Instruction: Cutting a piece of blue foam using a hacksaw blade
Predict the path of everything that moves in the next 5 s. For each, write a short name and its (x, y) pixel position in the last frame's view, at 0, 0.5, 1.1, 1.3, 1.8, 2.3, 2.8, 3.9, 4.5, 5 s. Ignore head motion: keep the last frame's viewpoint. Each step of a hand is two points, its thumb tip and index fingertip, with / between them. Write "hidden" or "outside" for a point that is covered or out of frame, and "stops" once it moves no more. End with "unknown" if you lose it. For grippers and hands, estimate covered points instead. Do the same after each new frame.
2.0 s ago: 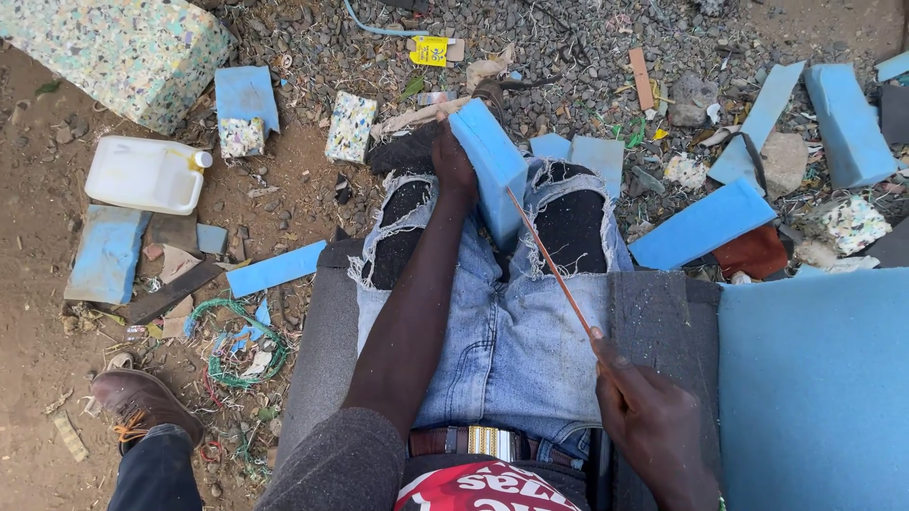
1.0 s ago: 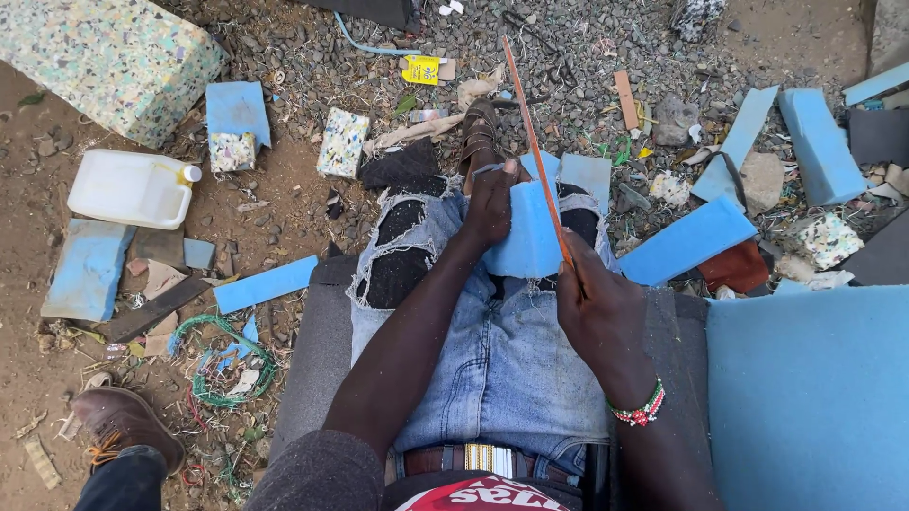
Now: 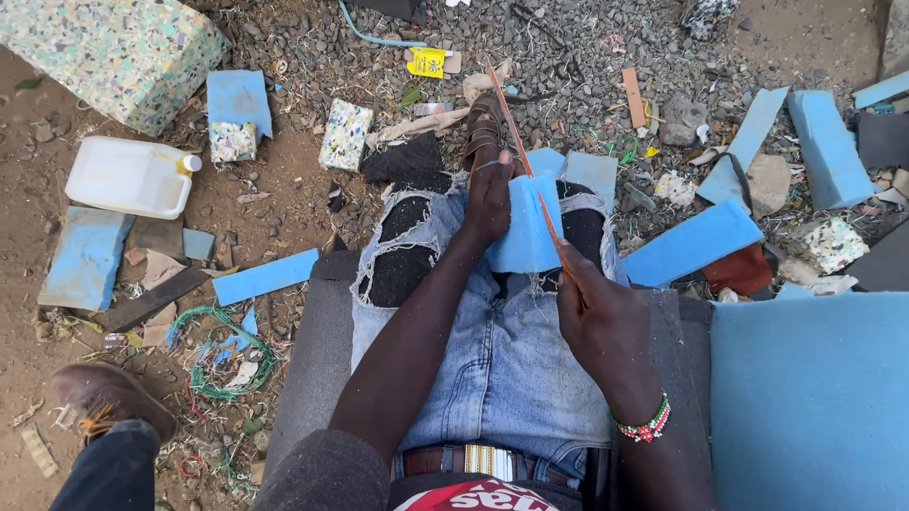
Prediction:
long blue foam block: (527, 224) (527, 222) (523, 213) (519, 203) (499, 184) (527, 210) (532, 230) (519, 212) (516, 204) (505, 189)
orange hacksaw blade: (527, 168) (533, 193) (540, 224) (545, 243) (556, 291) (620, 200) (544, 145) (536, 194) (548, 235) (556, 274)
left hand: (502, 148)/(523, 187) (500, 142)/(524, 177) (492, 149)/(500, 186) (484, 143)/(497, 172) (453, 131)/(477, 155) (502, 143)/(518, 170) (513, 152)/(537, 195) (484, 144)/(511, 175) (483, 148)/(492, 173) (461, 130)/(485, 157)
right hand: (570, 276)/(558, 242) (578, 306)/(564, 272) (581, 355)/(580, 316) (586, 378)/(587, 339) (602, 408)/(599, 376) (637, 346)/(647, 312) (572, 254)/(563, 219) (576, 316)/(563, 282) (585, 371)/(589, 331) (598, 403)/(596, 370)

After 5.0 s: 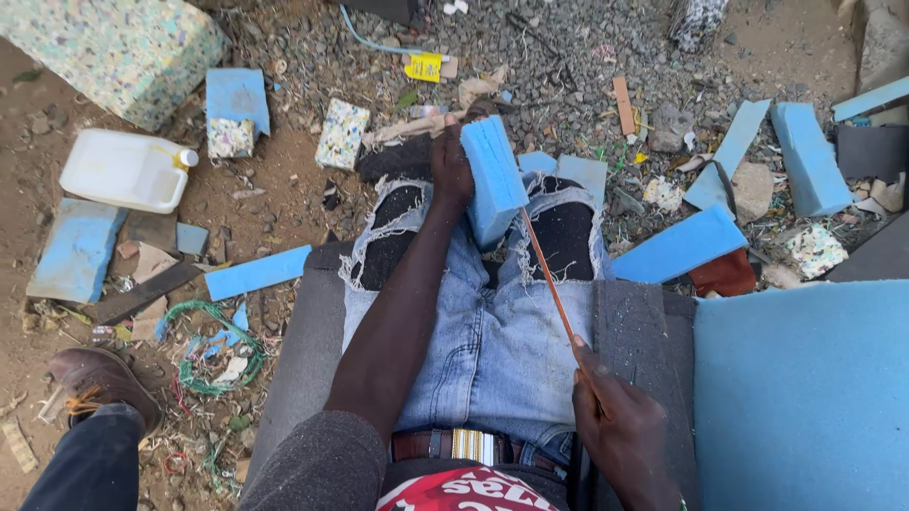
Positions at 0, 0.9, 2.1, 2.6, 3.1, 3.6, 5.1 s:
long blue foam block: (493, 179) (457, 178) (468, 190) (465, 188) (466, 187) stops
orange hacksaw blade: (540, 255) (467, 148) (417, 39) (423, 61) (439, 95) (455, 123) (458, 109)
left hand: (451, 120)/(475, 148) (400, 88)/(441, 101) (413, 86)/(446, 117) (412, 93)/(443, 127) (411, 91)/(440, 127) (414, 90)/(437, 126) (426, 103)/(429, 99)
right hand: (578, 379)/(576, 346) (517, 265)/(511, 247) (465, 129)/(447, 97) (483, 167)/(464, 137) (500, 205)/(481, 174) (513, 236)/(496, 207) (509, 221)/(501, 179)

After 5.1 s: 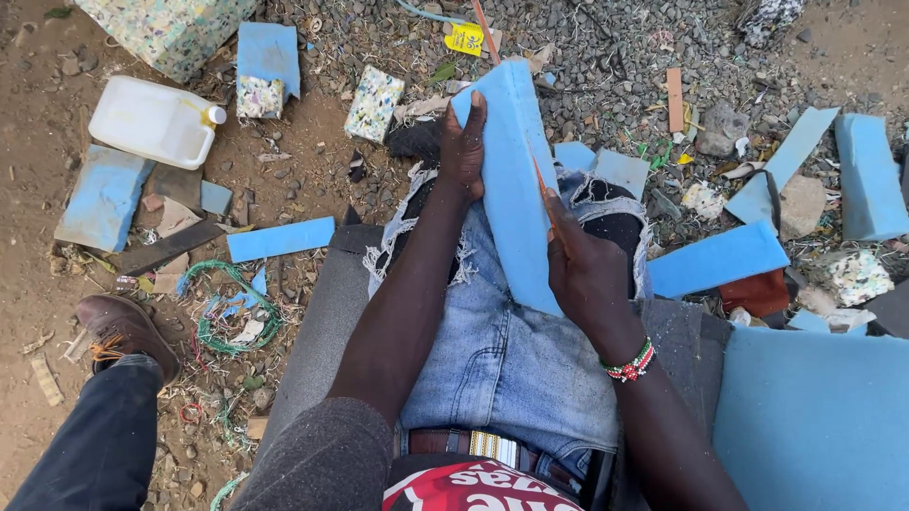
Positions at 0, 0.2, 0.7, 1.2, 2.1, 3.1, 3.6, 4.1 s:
long blue foam block: (514, 189) (515, 189) (516, 189) (545, 158) (540, 162) (542, 158) (564, 117) (557, 114)
orange hacksaw blade: (514, 111) (517, 119) (536, 188) (566, 156) (565, 177) (567, 221) (589, 167) (587, 159)
left hand: (477, 96)/(477, 89) (477, 97)/(477, 90) (478, 86)/(465, 87) (551, 114)/(535, 136) (524, 116)/(521, 146) (519, 121)/(518, 153) (577, 143)/(544, 133) (562, 128)/(533, 124)
right hand: (554, 238)/(552, 193) (557, 252)/(555, 209) (569, 300)/(562, 259) (574, 226)/(571, 186) (572, 246)/(566, 208) (569, 320)/(570, 280) (591, 253)/(594, 213) (590, 217)/(591, 181)

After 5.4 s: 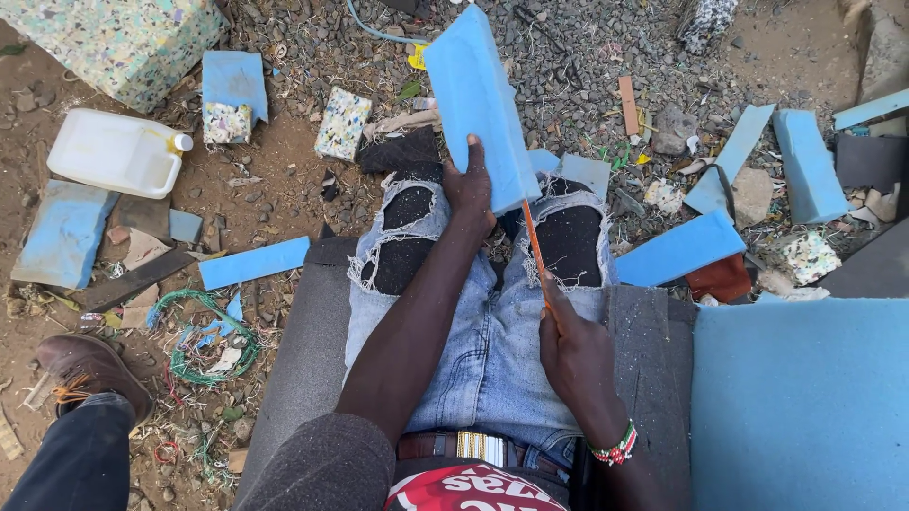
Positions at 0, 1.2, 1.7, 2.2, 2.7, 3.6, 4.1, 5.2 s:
long blue foam block: (481, 111) (567, 147) (508, 165) (488, 199) (490, 203) (488, 201) stops
orange hacksaw blade: (528, 220) (461, 189) (411, 208) (530, 96) (491, 41) (479, 66) (482, 106) (460, 74)
left hand: (472, 130)/(469, 149) (528, 171)/(525, 136) (488, 121)/(483, 96) (448, 93)/(458, 91) (459, 97)/(478, 123) (452, 104)/(472, 121) (441, 100)/(460, 120) (427, 90)/(441, 91)
right hand: (548, 316)/(540, 274) (556, 233)/(547, 234) (512, 235)/(506, 233) (523, 224)/(521, 207) (503, 173)/(504, 131) (509, 201)/(497, 161) (514, 244)/(502, 205) (503, 183)/(485, 141)

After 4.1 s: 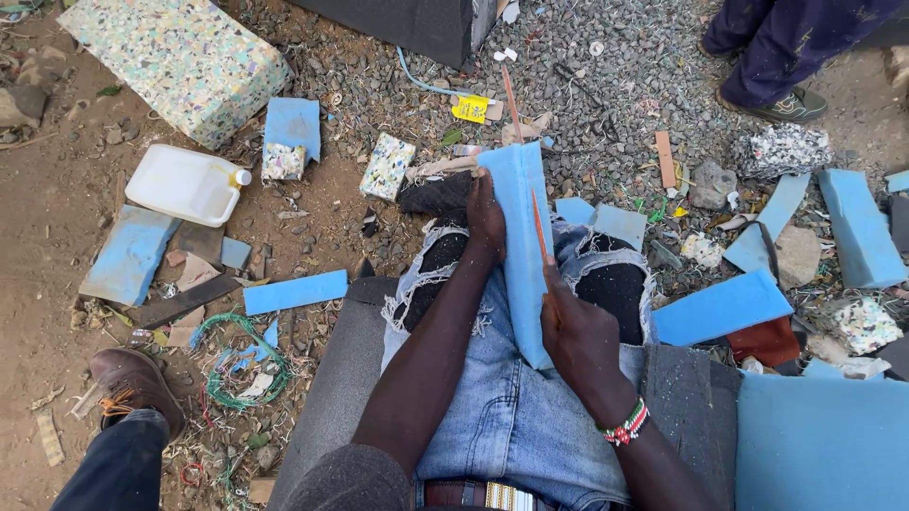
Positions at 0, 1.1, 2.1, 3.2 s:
long blue foam block: (523, 255) (521, 249) (517, 251) (531, 232)
orange hacksaw blade: (527, 168) (508, 138) (505, 152) (546, 198)
left hand: (486, 157)/(503, 176) (474, 147)/(486, 148) (468, 149)/(480, 150) (506, 155)/(510, 163)
right hand: (551, 299)/(541, 261) (543, 239)/(528, 200) (544, 260)/(530, 223) (569, 291)/(560, 252)

